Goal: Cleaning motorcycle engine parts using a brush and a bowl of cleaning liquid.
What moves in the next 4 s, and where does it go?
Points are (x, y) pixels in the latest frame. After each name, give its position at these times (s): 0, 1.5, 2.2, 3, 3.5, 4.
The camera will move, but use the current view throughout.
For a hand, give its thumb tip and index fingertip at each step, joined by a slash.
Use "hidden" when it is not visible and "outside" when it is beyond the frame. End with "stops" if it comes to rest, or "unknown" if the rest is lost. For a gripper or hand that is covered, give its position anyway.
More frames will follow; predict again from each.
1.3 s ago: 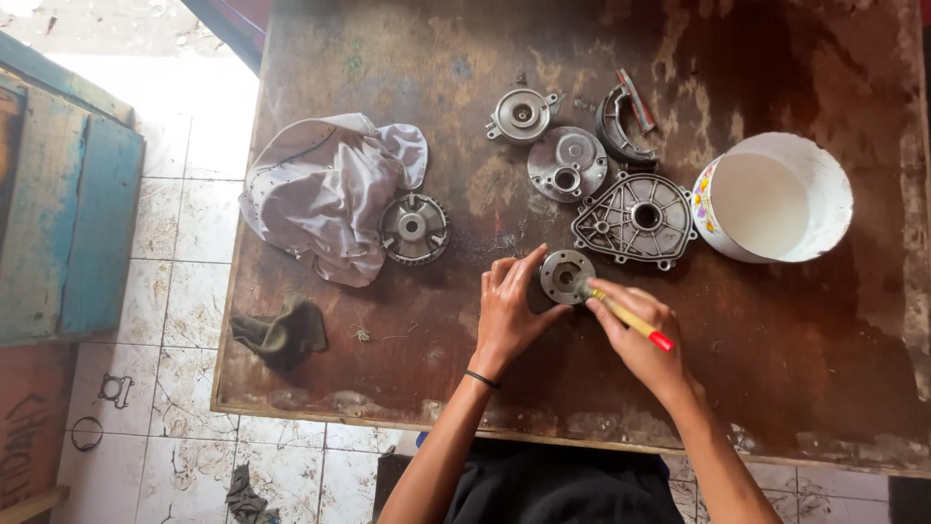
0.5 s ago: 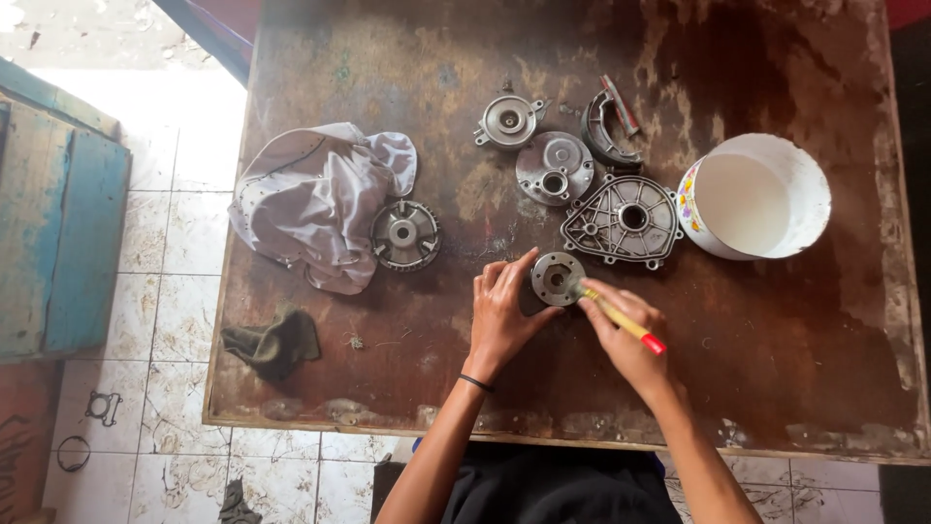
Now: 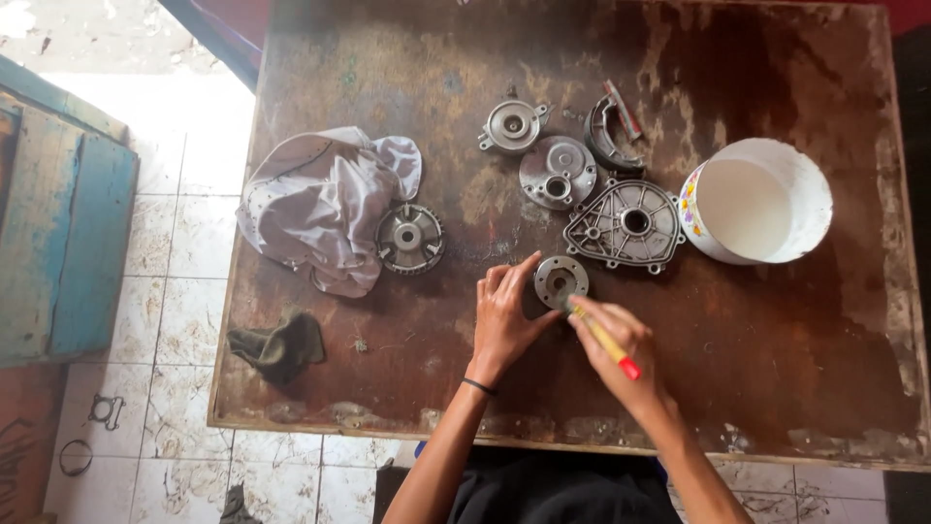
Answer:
paintbrush with red-tipped wooden handle: (599, 335) (618, 311) (615, 303) (575, 345) (576, 309) (562, 303)
right hand: (585, 308)/(585, 289) (582, 310)/(581, 292) (590, 299)/(592, 280) (566, 317)/(563, 297) (560, 309)/(552, 282) (571, 300)/(546, 272)

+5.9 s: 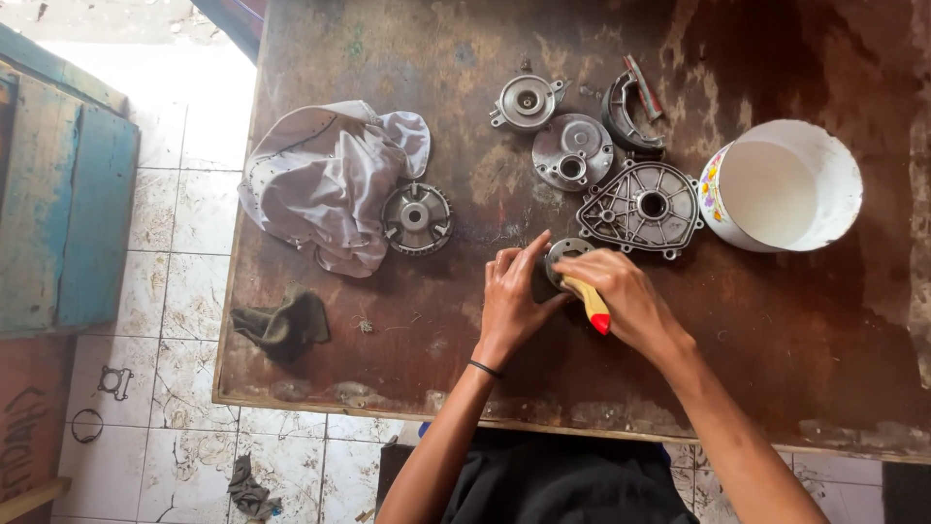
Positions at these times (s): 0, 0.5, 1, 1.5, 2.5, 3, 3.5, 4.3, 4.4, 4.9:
paintbrush with red-tipped wooden handle: (585, 294) (574, 315) (682, 264) (788, 179) (589, 280) (605, 273) (615, 267) (583, 280) (581, 282) (586, 270)
right hand: (570, 295)/(554, 270) (577, 293)/(553, 272) (622, 256)/(616, 235) (754, 181)/(763, 170) (563, 267)/(559, 243) (598, 271)/(595, 250) (601, 270)/(597, 252) (571, 259)/(561, 234) (566, 264)/(559, 241) (574, 263)/(566, 241)

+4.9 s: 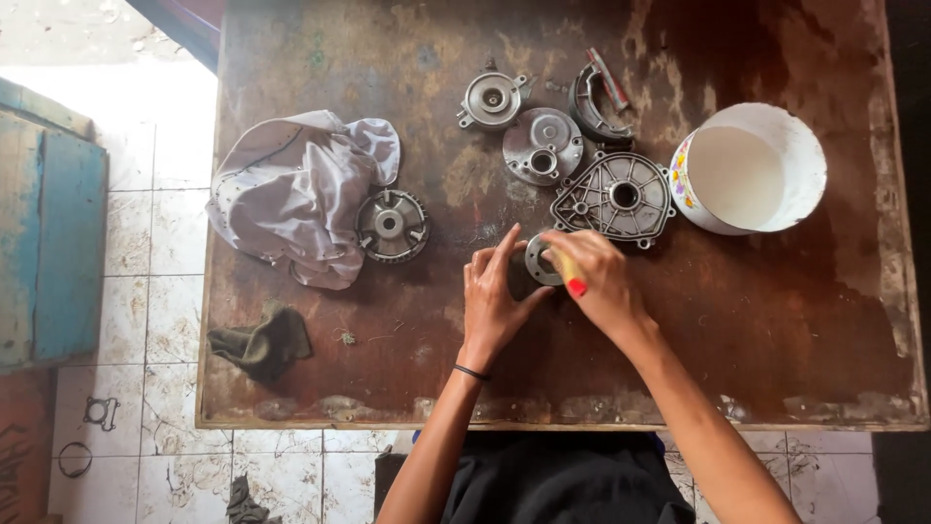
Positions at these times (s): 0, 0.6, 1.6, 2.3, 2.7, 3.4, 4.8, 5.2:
paintbrush with red-tipped wooden handle: (564, 266) (548, 298) (570, 281) (563, 289) (586, 267) (594, 299) (566, 310) (561, 293)
right hand: (552, 261)/(543, 239) (552, 282)/(537, 261) (550, 261)/(547, 243) (552, 272)/(544, 255) (564, 267)/(561, 249) (568, 292)/(563, 270) (555, 294)/(551, 279) (561, 288)/(557, 272)

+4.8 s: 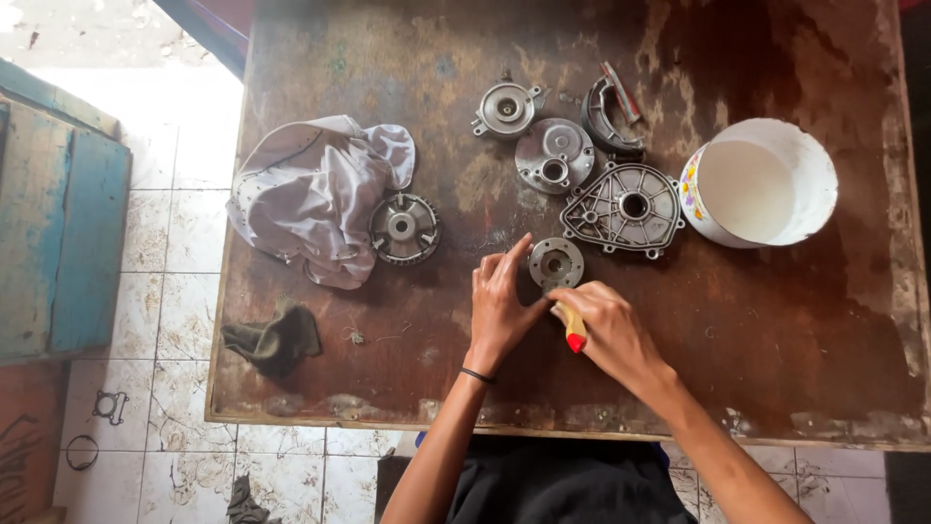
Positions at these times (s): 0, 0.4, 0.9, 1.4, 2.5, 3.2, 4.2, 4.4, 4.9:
paintbrush with red-tipped wooden handle: (570, 319) (566, 302) (554, 329) (585, 296) (577, 317) (563, 305) (546, 274) (569, 272) (552, 278)
left hand: (552, 299)/(526, 234) (549, 300)/(525, 237) (543, 301)/(525, 236) (553, 302)/(528, 238) (552, 302)/(526, 237) (550, 300)/(526, 238) (547, 296)/(518, 229) (550, 298)/(514, 228) (552, 295)/(508, 226)
right hand: (560, 303)/(556, 288) (565, 297)/(561, 281) (565, 307)/(550, 285) (570, 292)/(566, 276) (578, 308)/(567, 288) (562, 306)/(556, 287) (533, 283)/(533, 264) (553, 285)/(550, 271) (550, 278)/(540, 262)

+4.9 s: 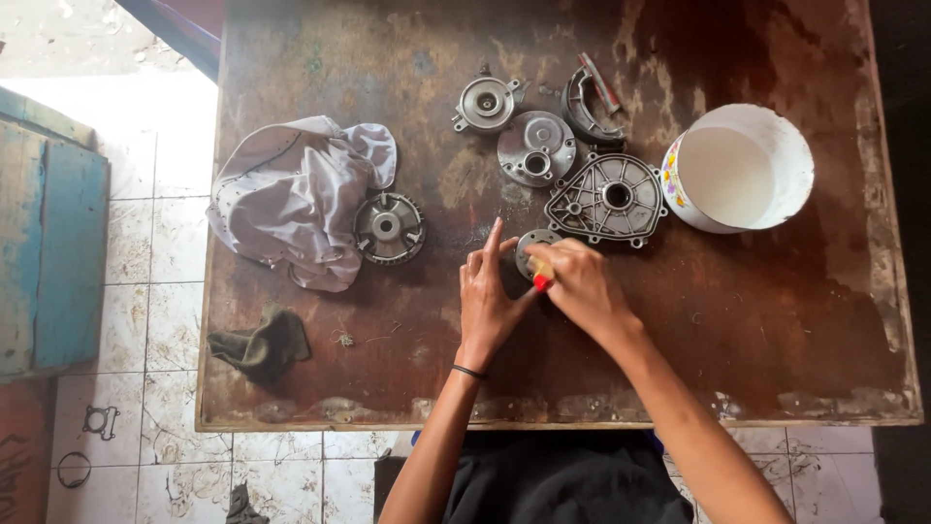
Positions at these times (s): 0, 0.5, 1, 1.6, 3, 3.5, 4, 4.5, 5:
paintbrush with red-tipped wooden handle: (541, 271) (534, 316) (576, 301) (554, 316) (572, 302) (609, 302) (642, 275) (632, 288) (631, 266)
left hand: (542, 288)/(495, 221) (524, 284)/(503, 219) (547, 297)/(509, 220) stops
right hand: (539, 271)/(529, 255) (532, 293)/(524, 275) (559, 288)/(551, 267) (537, 297)/(534, 278) (536, 304)/(526, 274) (584, 284)/(578, 266) (616, 267)/(610, 248) (604, 277)/(592, 261) (601, 262)/(586, 249)

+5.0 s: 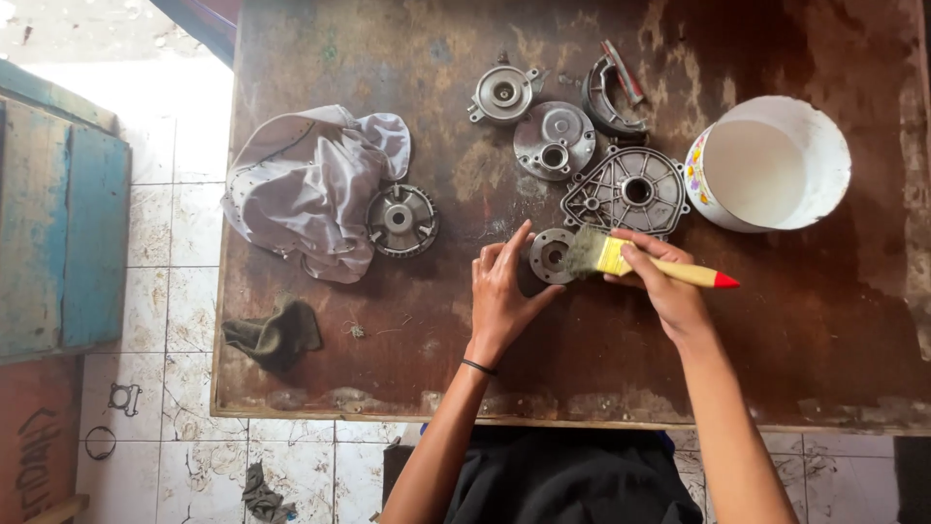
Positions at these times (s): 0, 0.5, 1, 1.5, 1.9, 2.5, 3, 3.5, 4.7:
paintbrush with red-tipped wooden handle: (649, 263) (635, 277) (622, 265) (621, 251) (596, 272) (604, 255) (606, 253) (601, 268) (607, 254)
right hand: (617, 258)/(602, 245) (609, 261)/(592, 250) (599, 251)/(586, 237) (592, 240)/(579, 227) (570, 253)/(558, 243) (582, 240)/(569, 231) stops

